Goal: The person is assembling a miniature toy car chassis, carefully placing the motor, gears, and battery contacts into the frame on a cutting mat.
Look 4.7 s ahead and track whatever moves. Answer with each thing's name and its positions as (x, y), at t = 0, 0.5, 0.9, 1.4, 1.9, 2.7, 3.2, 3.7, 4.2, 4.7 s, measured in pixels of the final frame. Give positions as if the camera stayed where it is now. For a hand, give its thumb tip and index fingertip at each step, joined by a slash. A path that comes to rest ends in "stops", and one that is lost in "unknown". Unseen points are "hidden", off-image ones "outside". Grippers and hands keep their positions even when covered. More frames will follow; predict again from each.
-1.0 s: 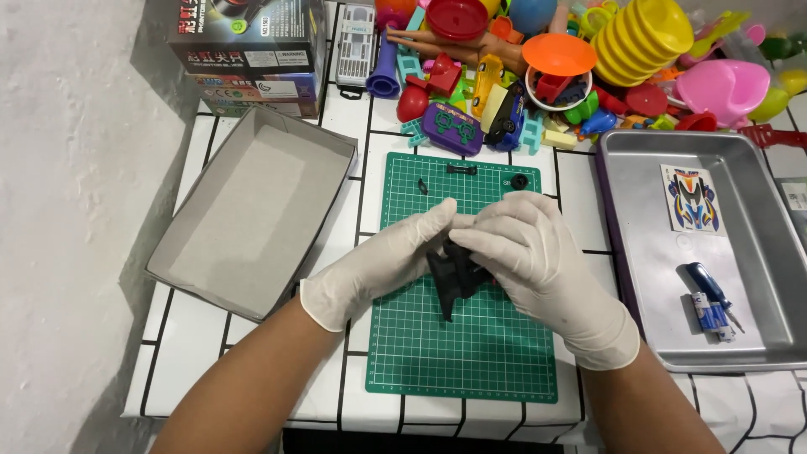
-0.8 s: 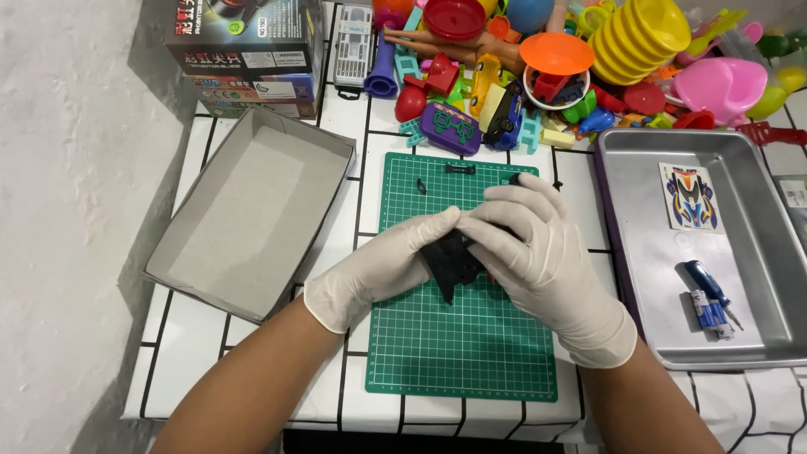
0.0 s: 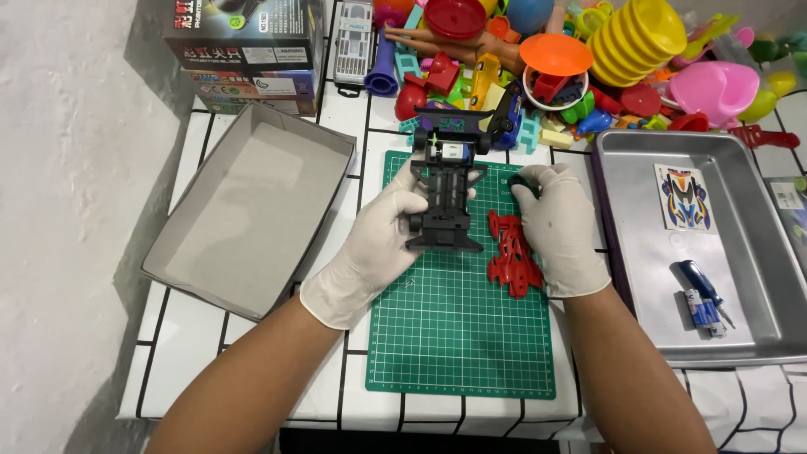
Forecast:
black toy car chassis: (446, 184) (432, 184) (429, 186) (428, 187) (429, 188) (433, 188) (434, 189) (434, 189) (437, 190) (433, 184)
small black toy wheel: (522, 184) (486, 201) (463, 219) (464, 222) (465, 222) (467, 225) (465, 225) (465, 225) (466, 228) (469, 218)
left hand: (425, 208)/(449, 155) (429, 196)/(435, 152) (424, 183)/(425, 157) (430, 182)/(427, 165) (437, 184)/(434, 162) (443, 187)/(439, 150) (436, 188)/(435, 159) (438, 187)/(438, 156) (443, 188)/(442, 154) (424, 177)/(438, 146)
right hand: (517, 187)/(522, 176) (478, 213)/(483, 184) (461, 228)/(456, 200) (467, 223)/(459, 203) (468, 220)/(457, 203) (473, 220)/(463, 208) (469, 216)/(454, 214) (469, 220)/(458, 214) (466, 224)/(459, 213) (464, 228)/(461, 199)

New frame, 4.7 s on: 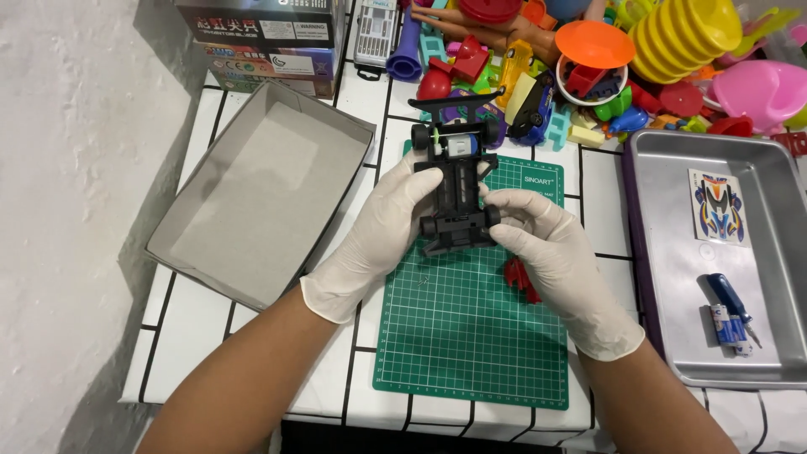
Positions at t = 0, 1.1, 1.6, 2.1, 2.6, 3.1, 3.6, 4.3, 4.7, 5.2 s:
left hand: (450, 172)/(467, 139) (447, 172)/(466, 142) (442, 168)/(462, 137) (445, 169)/(461, 135) (451, 164)/(454, 136) (454, 164)/(452, 139) (456, 162)/(451, 139) (450, 165)/(448, 149) (447, 162)/(443, 145) (445, 164)/(440, 144)
right hand: (488, 228)/(486, 197) (492, 227)/(495, 193) (514, 221)/(505, 196) (523, 232)/(501, 226) (491, 231)/(513, 174) (489, 221)/(520, 165) (487, 225)/(520, 163) (482, 236)/(495, 205) (492, 233)/(507, 206) (481, 232)/(502, 180)

